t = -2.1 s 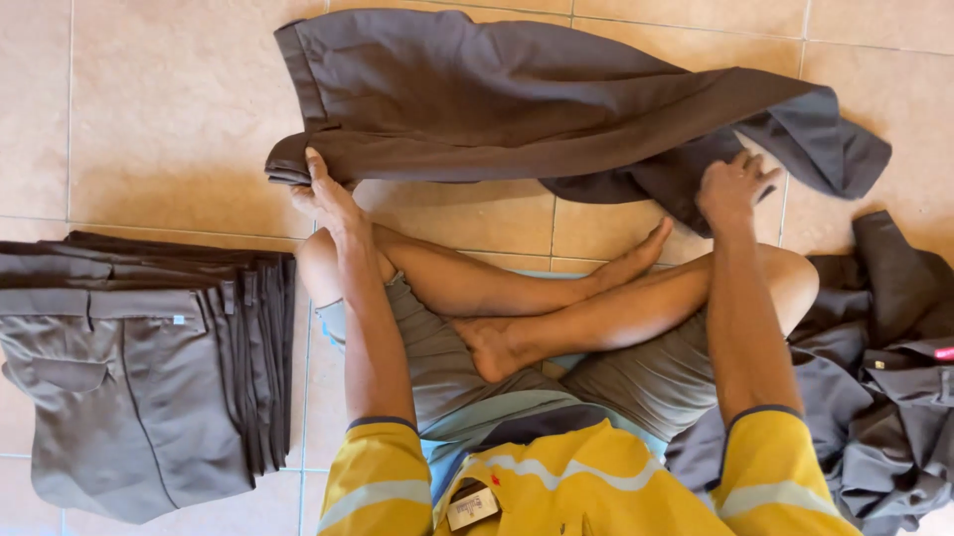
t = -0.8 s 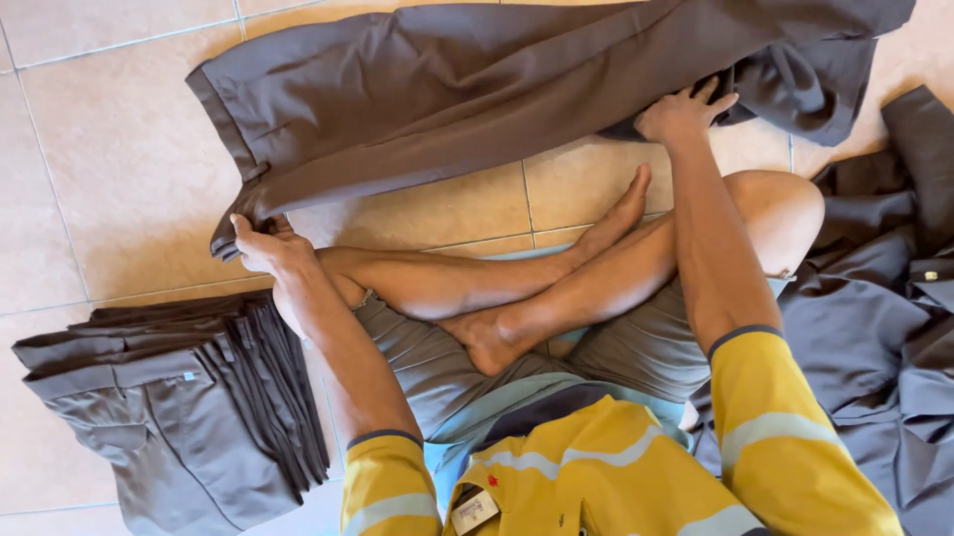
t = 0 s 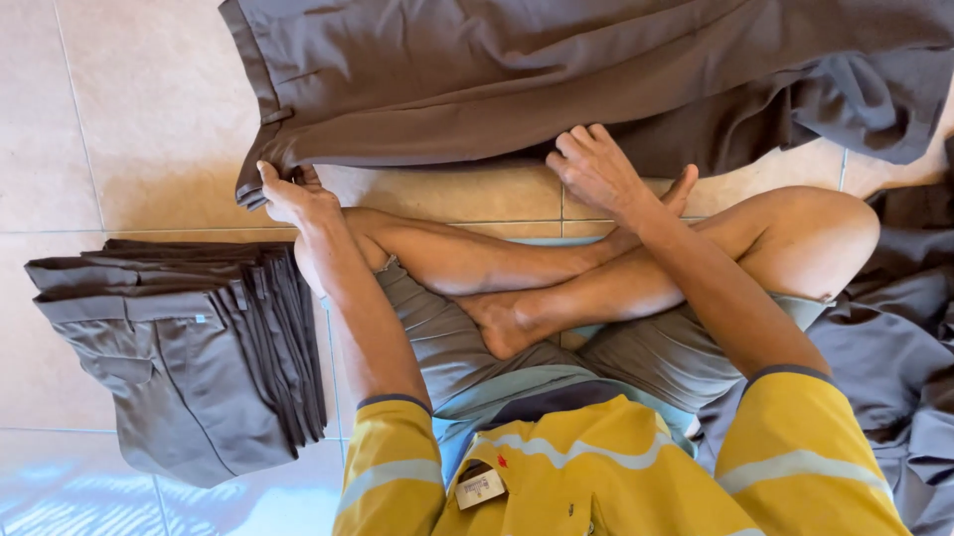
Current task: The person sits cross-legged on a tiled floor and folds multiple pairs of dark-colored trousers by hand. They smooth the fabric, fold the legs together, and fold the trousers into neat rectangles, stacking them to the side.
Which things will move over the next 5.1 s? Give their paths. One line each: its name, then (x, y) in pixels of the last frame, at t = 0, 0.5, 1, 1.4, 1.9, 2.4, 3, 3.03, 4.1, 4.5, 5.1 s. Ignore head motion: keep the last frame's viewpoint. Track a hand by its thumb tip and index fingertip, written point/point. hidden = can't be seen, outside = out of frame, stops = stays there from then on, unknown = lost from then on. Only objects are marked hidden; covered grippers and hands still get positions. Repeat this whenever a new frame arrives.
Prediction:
dark brown trousers: (581, 74) (566, 63) (598, 67) (568, 49) (448, 72) (417, 66) (492, 58) (494, 59) (464, 48) (462, 62) (459, 68)
left hand: (259, 158)/(275, 167) (257, 160)/(272, 173) (557, 142)/(520, 76) (439, 66)/(448, 50) (249, 87)/(243, 59) (213, 83)/(213, 54) (350, 164)/(337, 151) (367, 161)/(354, 140) (390, 136)/(396, 131) (394, 154)/(399, 151) (404, 162)/(404, 154)
right hand: (558, 170)/(560, 163) (597, 116)/(593, 117) (589, 111)/(577, 108) (656, 87)/(663, 52) (646, 116)/(629, 83) (689, 67)/(694, 17) (651, 151)/(650, 113) (649, 152)/(649, 111) (719, 40)/(723, 40) (695, 108)/(689, 112) (686, 95)/(713, 88)

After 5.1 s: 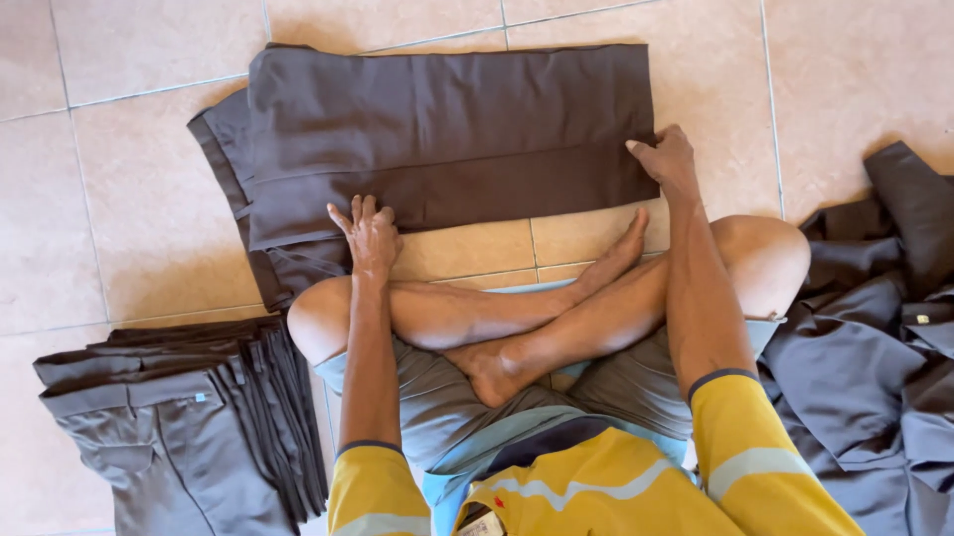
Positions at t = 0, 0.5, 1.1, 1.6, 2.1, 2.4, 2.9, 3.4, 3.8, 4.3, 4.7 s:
dark brown trousers: (432, 146) (435, 147) (388, 152) (447, 139) (457, 142) (412, 145) (401, 152) (461, 145) (452, 154) (415, 149) (420, 154)
left hand: (391, 231)/(390, 224) (423, 218)/(393, 191) (434, 223)/(410, 191) (438, 208)/(412, 181) (453, 224)/(441, 204) (456, 232)/(445, 203) (455, 230)/(443, 216) (438, 219)/(427, 184) (456, 224)/(464, 181) (417, 191)/(413, 189) (445, 212)/(429, 189)
right hand: (635, 148)/(658, 139) (662, 149)/(664, 153) (566, 127)/(577, 121) (703, 115)/(732, 106) (651, 139)/(658, 125) (457, 154)/(451, 134) (590, 147)/(604, 142) (543, 182)/(571, 142) (527, 197)/(557, 150) (605, 150)/(640, 144) (611, 143)/(620, 139)

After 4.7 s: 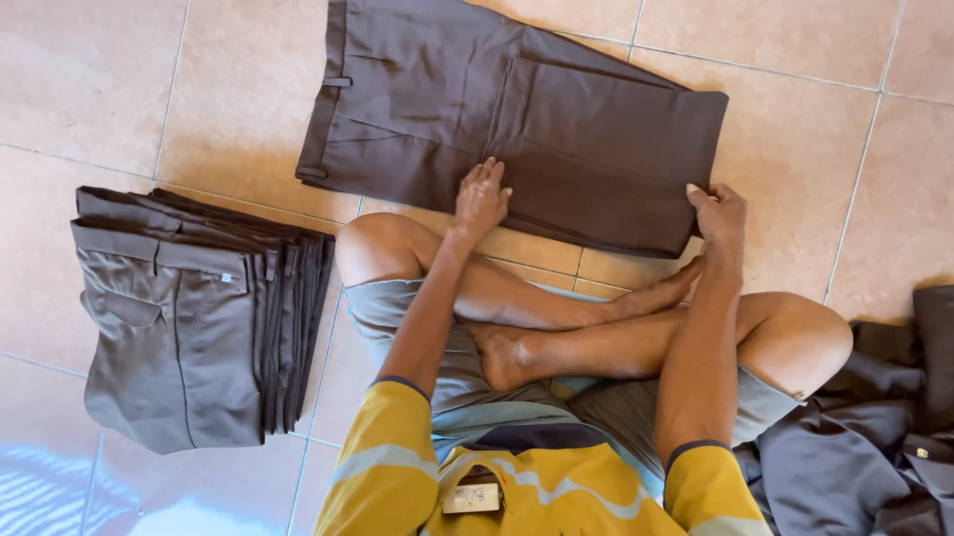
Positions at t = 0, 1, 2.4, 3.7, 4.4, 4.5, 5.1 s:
dark brown trousers: (510, 131) (500, 117) (557, 145) (572, 155) (578, 143) (574, 144) (593, 132)
left hand: (510, 194)/(504, 167) (525, 228)/(543, 229) (486, 173)/(458, 175) (521, 210)/(512, 191) (474, 173)/(452, 164) (474, 175)/(452, 166) (570, 165)/(544, 125)
right hand: (691, 187)/(700, 188) (575, 183)/(582, 197) (606, 184)/(640, 157) (587, 215)/(595, 239) (643, 211)/(653, 219) (640, 209)/(651, 215) (590, 177)/(648, 155)

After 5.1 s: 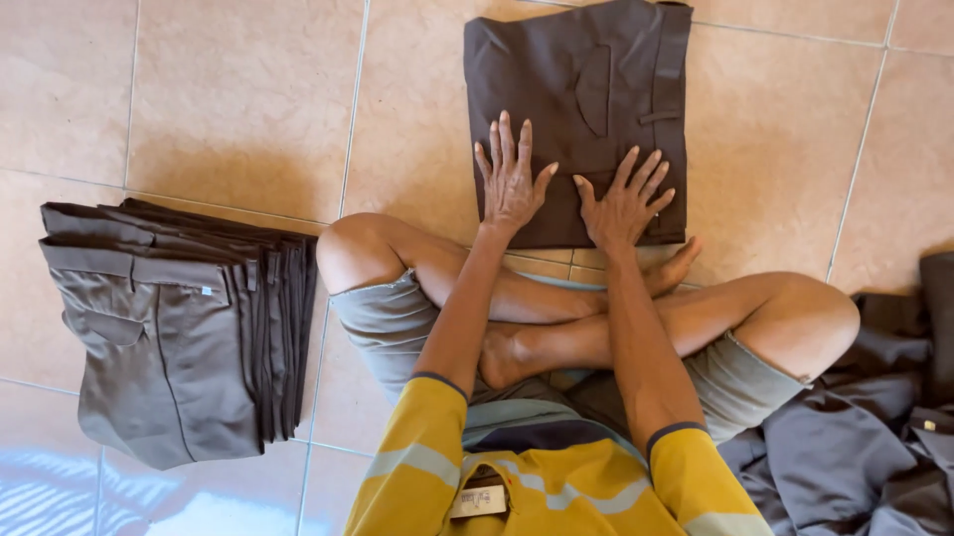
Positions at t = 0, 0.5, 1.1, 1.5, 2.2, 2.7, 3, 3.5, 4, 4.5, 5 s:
dark brown trousers: (578, 127) (577, 129) (586, 126) (584, 125) (564, 133) (565, 141) (567, 140) (575, 139) (575, 139) (553, 137) (351, 157)
left hand: (556, 163)/(527, 122) (561, 154)/(518, 119) (535, 56)/(496, 22) (533, 63)/(489, 25) (537, 160)/(501, 126) (542, 156)/(509, 120) (502, 152)/(482, 128) (489, 158)/(456, 152) (488, 157)/(458, 153) (465, 162)/(437, 145) (235, 197)/(212, 215)
right hand: (578, 173)/(637, 146) (576, 175)/(633, 150) (579, 171)/(636, 147) (580, 172)/(637, 147) (637, 183)/(665, 183) (659, 188)/(663, 200) (664, 176)/(682, 190) (652, 171)/(672, 187) (642, 172)/(669, 181) (645, 144)/(658, 142) (445, 86)/(458, 98)

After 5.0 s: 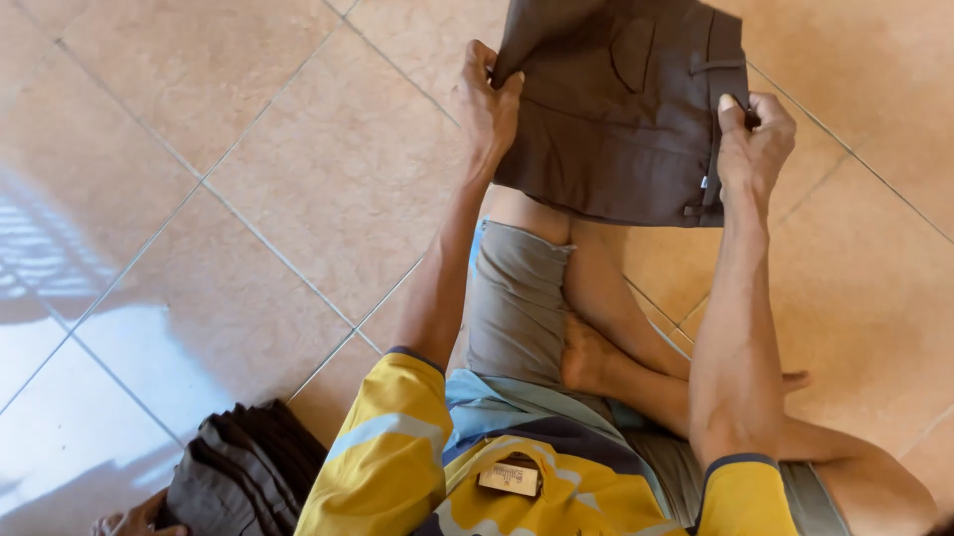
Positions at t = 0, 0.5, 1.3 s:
dark brown trousers: (623, 107) (283, 126) (323, 187)
left hand: (516, 75)/(491, 77) (230, 227)/(223, 251) (316, 268)/(287, 281)
right hand: (730, 102)/(735, 117) (403, 80)/(411, 69) (423, 199)/(415, 164)

